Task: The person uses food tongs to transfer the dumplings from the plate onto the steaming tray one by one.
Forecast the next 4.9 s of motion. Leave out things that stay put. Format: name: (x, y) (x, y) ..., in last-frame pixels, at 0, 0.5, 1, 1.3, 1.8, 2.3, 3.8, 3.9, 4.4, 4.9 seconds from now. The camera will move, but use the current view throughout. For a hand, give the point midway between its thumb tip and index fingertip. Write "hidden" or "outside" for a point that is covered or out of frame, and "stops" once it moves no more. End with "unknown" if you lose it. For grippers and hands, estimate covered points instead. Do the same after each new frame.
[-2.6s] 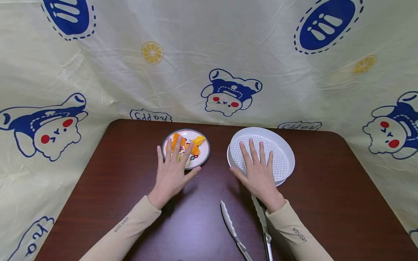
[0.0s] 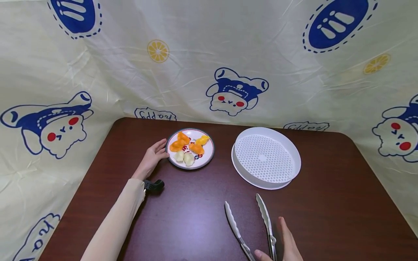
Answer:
metal food tongs: (258, 245) (258, 245) (257, 243) (256, 235) (247, 210) (236, 186) (221, 158) (221, 158) (224, 153) (228, 151)
right hand: (275, 227) (277, 236) (270, 235) (264, 231) (253, 205) (239, 182) (227, 157) (227, 157) (231, 152) (234, 150)

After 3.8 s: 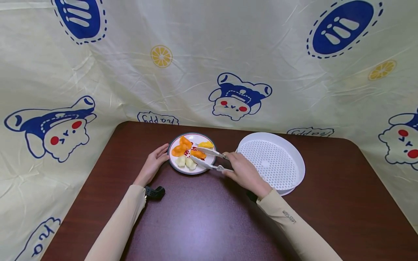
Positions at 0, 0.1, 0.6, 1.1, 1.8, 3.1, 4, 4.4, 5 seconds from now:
metal food tongs: (223, 163) (223, 163) (226, 158) (230, 156) (222, 157) (245, 148) (294, 154) (295, 154) (291, 153)
orange dumpling: (198, 154) (198, 154) (196, 155) (194, 154) (196, 154) (214, 141) (261, 141) (264, 142) (261, 150)
right hand: (230, 162) (230, 162) (233, 157) (236, 154) (228, 154) (253, 147) (298, 152) (300, 154) (296, 153)

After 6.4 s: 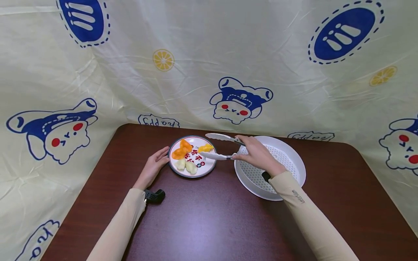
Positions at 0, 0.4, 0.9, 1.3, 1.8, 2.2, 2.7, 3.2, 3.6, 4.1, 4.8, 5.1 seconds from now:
metal food tongs: (235, 149) (233, 150) (229, 149) (227, 151) (228, 150) (231, 150) (231, 149) (232, 152) (230, 156) (230, 157) (247, 151) (267, 152)
yellow dumpling: (206, 148) (206, 148) (206, 148) (206, 149) (204, 149) (204, 148) (202, 146) (206, 155) (206, 155) (206, 156) (221, 146) (240, 143)
right hand: (240, 147) (237, 147) (233, 148) (232, 149) (232, 149) (234, 148) (235, 147) (236, 150) (235, 154) (234, 155) (251, 149) (272, 149)

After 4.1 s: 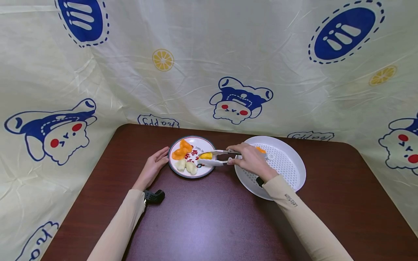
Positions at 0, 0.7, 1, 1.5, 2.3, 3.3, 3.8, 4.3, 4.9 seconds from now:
metal food tongs: (231, 157) (247, 151) (267, 152) (294, 157) (307, 163) (300, 161) (271, 154) (238, 162) (222, 165)
yellow dumpling: (206, 156) (221, 146) (240, 143) (265, 146) (281, 151) (282, 158) stops
right hand: (234, 155) (251, 149) (272, 149) (296, 155) (310, 161) (303, 158) (277, 154) (243, 160) (227, 162)

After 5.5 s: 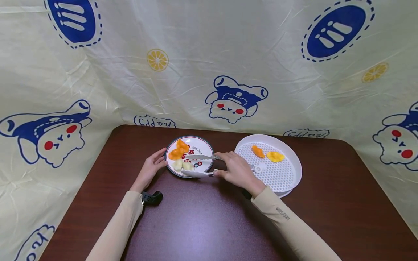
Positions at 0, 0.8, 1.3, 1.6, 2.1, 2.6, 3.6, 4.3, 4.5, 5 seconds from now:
metal food tongs: (216, 166) (217, 167) (229, 158) (244, 156) (277, 155) (300, 162) (322, 174) (314, 171) (306, 167) (267, 162)
white dumpling: (187, 166) (187, 166) (195, 156) (210, 150) (239, 146) (262, 151) (282, 162) (277, 167) stops
right hand: (221, 162) (221, 163) (234, 156) (250, 153) (281, 153) (303, 160) (324, 170) (315, 168) (307, 165) (273, 161)

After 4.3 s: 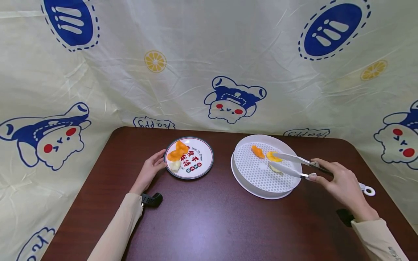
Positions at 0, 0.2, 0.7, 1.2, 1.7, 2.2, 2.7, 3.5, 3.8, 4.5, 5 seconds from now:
metal food tongs: (313, 171) (305, 168) (267, 163) (219, 173) (209, 168) (205, 167) (209, 166) (216, 161) (234, 157) (280, 160) (279, 161)
white dumpling: (175, 166) (175, 166) (175, 166) (175, 166) (175, 166) (175, 166) (178, 163) (187, 158) (200, 151) (245, 147) (246, 151)
right hand: (315, 168) (306, 165) (272, 162) (224, 170) (214, 165) (210, 164) (215, 163) (223, 159) (239, 155) (282, 156) (283, 158)

